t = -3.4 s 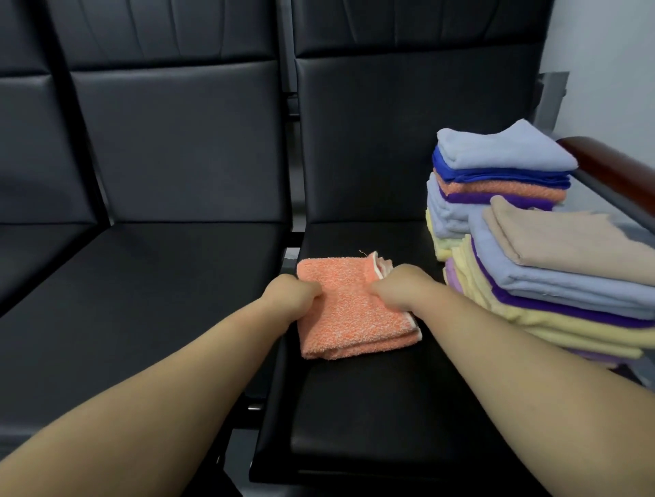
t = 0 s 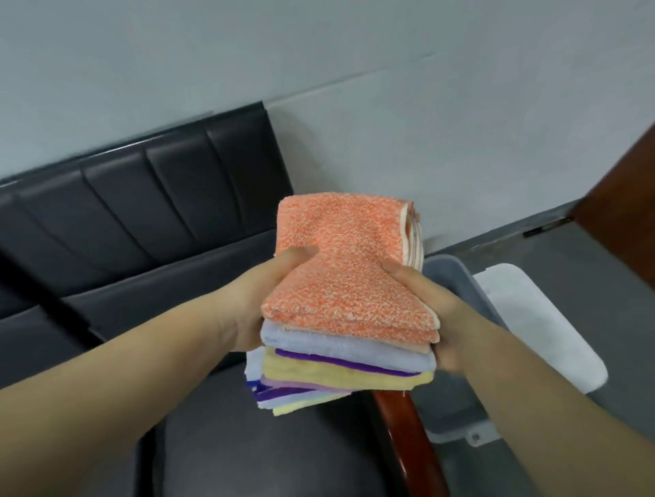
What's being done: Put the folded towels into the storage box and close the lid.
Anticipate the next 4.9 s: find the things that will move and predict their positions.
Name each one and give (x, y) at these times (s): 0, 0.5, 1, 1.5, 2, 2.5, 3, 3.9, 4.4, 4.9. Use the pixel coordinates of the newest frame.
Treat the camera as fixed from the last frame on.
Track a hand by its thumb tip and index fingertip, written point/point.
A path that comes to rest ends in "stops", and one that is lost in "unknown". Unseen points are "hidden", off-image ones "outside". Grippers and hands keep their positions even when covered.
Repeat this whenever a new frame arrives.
orange towel: (348, 266) (461, 272) (414, 318) (415, 309) stops
towel stack with beige, lavender and yellow layers: (346, 361) (461, 320) (424, 344) (425, 337) stops
towel stack with pale blue top and dark blue layer: (281, 395) (281, 395) (281, 395) (281, 395) (281, 395) (287, 349) (271, 359) (469, 323) (434, 376) (451, 380)
left hand: (322, 247)/(323, 269) (445, 262)/(443, 270) (402, 314)/(404, 318) (424, 286)/(402, 295) (294, 275)/(286, 275) (277, 345)/(281, 361) (255, 354)/(265, 366) (454, 325)/(451, 338) (424, 381)/(413, 383) (511, 324)/(504, 310)
right hand: (377, 260)/(366, 274) (477, 265)/(468, 275) (422, 315)/(419, 321) (435, 285)/(438, 291) (319, 276)/(327, 284) (289, 330)/(313, 349) (285, 345)/(289, 356) (481, 316)/(474, 329) (441, 364)/(448, 374) (543, 335)/(541, 332)

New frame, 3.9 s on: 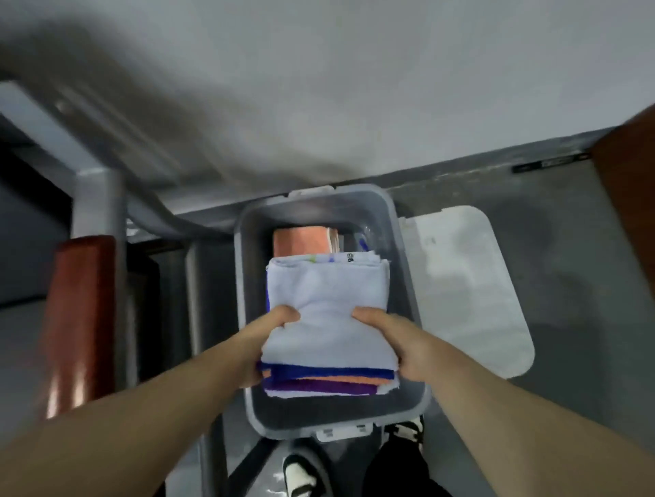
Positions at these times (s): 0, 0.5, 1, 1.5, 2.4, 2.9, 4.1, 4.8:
towel stack with pale blue top and dark blue layer: (327, 321) (316, 343) (328, 356) (328, 356) (328, 356) hidden hidden hidden
white plastic box lid: (466, 290) (466, 290) (466, 290) (440, 286) (440, 268) (345, 303) (327, 294) (321, 310)
left hand: (306, 318)/(306, 329) (303, 347)/(294, 343) (417, 312)/(418, 288) (461, 354)/(461, 342) (486, 252)/(468, 233) (287, 408)/(282, 405) (302, 410)/(264, 436) (295, 320)/(255, 294)
right hand: (345, 317)/(349, 320) (324, 334)/(339, 341) (457, 333)/(455, 330) (455, 379)/(450, 382) (457, 352)/(471, 348) (424, 393)/(433, 386) (354, 400)/(356, 417) (322, 302)/(327, 305)

